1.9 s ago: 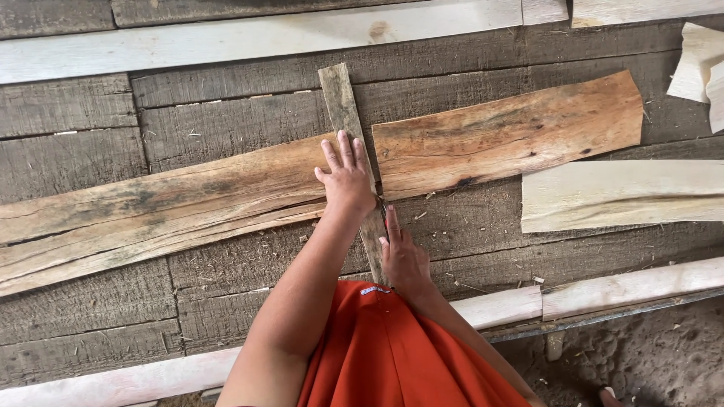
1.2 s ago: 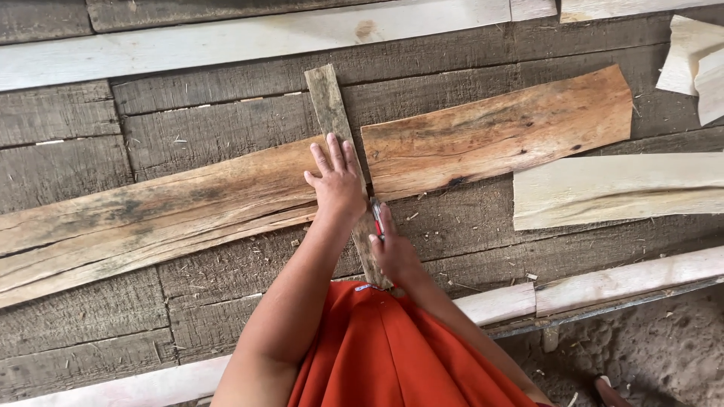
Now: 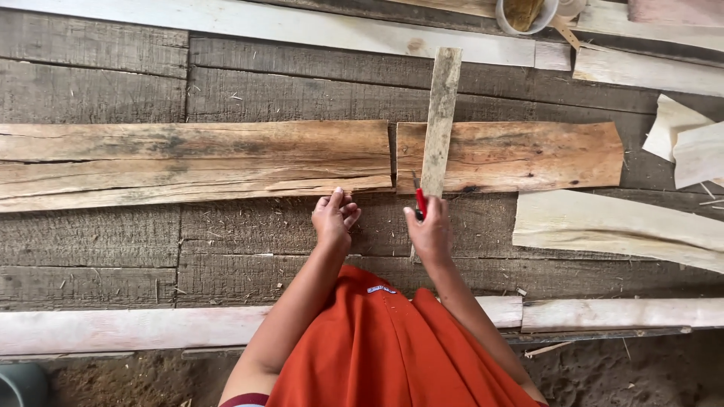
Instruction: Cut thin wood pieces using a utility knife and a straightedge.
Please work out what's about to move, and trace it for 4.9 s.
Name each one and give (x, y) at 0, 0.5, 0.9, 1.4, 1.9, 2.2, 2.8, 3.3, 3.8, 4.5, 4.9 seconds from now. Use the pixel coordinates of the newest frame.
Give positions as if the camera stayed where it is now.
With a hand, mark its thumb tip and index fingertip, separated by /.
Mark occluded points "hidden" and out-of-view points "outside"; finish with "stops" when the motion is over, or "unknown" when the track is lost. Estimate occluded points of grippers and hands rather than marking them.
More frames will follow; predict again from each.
red utility knife: (421, 205) (397, 205) (398, 215) (397, 223) (401, 239) (401, 239) (401, 239) (401, 239) (401, 239) (395, 242) (394, 238)
wooden straightedge: (437, 147) (437, 152) (437, 152) (437, 152) (437, 152) (437, 152) (437, 152) (437, 152) (504, 162) (482, 163) (482, 163)
long cracked brown veneer sheet: (190, 162) (177, 172) (168, 170) (168, 170) (168, 170) (168, 170) (168, 170) (168, 170) (174, 170) (154, 167) (154, 167)
thin pointed wood sliver: hidden hidden (325, 194) (322, 190) (423, 143) (408, 143) (400, 146) (396, 145) (411, 151) (412, 166) (428, 169)
left hand: (339, 190)/(339, 197) (335, 211)/(337, 216) (305, 210)/(303, 206) (303, 208)/(302, 197) (328, 210)/(332, 206) (332, 207)/(335, 202) (322, 195)/(323, 189) (355, 197)/(358, 190) (364, 180)/(363, 163) (379, 206)/(377, 200) (394, 215)/(392, 209)
right hand: (407, 211)/(422, 201) (380, 207)/(391, 197) (389, 226)/(404, 214) (357, 203)/(348, 189) (398, 165)/(429, 148) (378, 174)/(393, 159) (390, 184)/(389, 174) (413, 201)/(405, 190) (458, 206)/(491, 194) (405, 211)/(422, 211) (445, 201)/(454, 208)

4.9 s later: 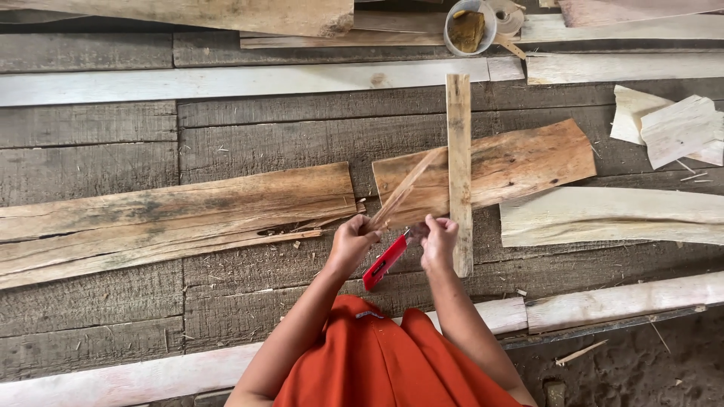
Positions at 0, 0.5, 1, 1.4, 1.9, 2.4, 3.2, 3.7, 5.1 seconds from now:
wooden straightedge: (459, 175) (367, 188) (345, 173) (433, 151) stops
short orange-brown veneer sheet: (486, 170) (371, 186) (351, 193) (351, 193) (351, 193) (340, 185) (340, 189) (339, 187) (280, 224)
thin pointed wood sliver: (405, 188) (359, 166) (317, 186) (375, 178) (422, 176) (416, 181) (416, 181) (416, 181) (305, 202)
left hand: (381, 235)/(379, 230) (323, 225)/(321, 212) (331, 232)/(328, 225) (373, 233)/(367, 220) (338, 223)/(336, 228) (331, 222)/(327, 231) (341, 200)/(332, 174) (345, 225)/(344, 233) (270, 245)/(284, 244)
right hand: (429, 215)/(440, 220) (331, 232)/(328, 219) (389, 220)/(393, 195) (376, 216)/(386, 196) (430, 208)/(431, 195) (368, 206)/(366, 181) (359, 223)/(367, 183) (371, 215)/(355, 194) (338, 216)/(334, 206)

